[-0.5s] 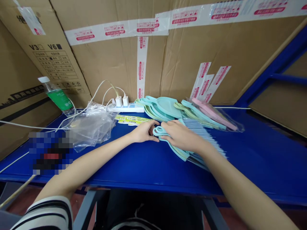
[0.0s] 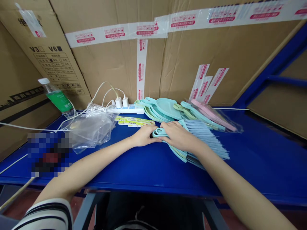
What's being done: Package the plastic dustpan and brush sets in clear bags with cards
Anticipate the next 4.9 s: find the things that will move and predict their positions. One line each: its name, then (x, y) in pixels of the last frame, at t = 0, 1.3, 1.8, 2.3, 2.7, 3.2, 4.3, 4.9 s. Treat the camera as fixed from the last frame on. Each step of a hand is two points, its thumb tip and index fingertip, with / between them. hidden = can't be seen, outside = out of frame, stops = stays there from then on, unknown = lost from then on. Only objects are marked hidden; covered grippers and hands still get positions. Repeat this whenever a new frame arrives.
bagged pink dustpan and brush set: (214, 115) (214, 115) (214, 115) (214, 115) (214, 115) (214, 115) (210, 111) (202, 96)
left hand: (163, 142)/(157, 137) (163, 139)/(165, 126) (162, 138)/(163, 122) (161, 138)/(163, 122) (163, 139)/(166, 127) (163, 142)/(168, 130) (159, 137)/(163, 124) (148, 120)/(151, 111)
right hand: (160, 136)/(161, 135) (166, 134)/(168, 132) (167, 135)/(168, 129) (172, 139)/(169, 127) (173, 140)/(171, 130) (174, 146)/(173, 134) (199, 110)/(204, 111) (185, 109)/(182, 111)

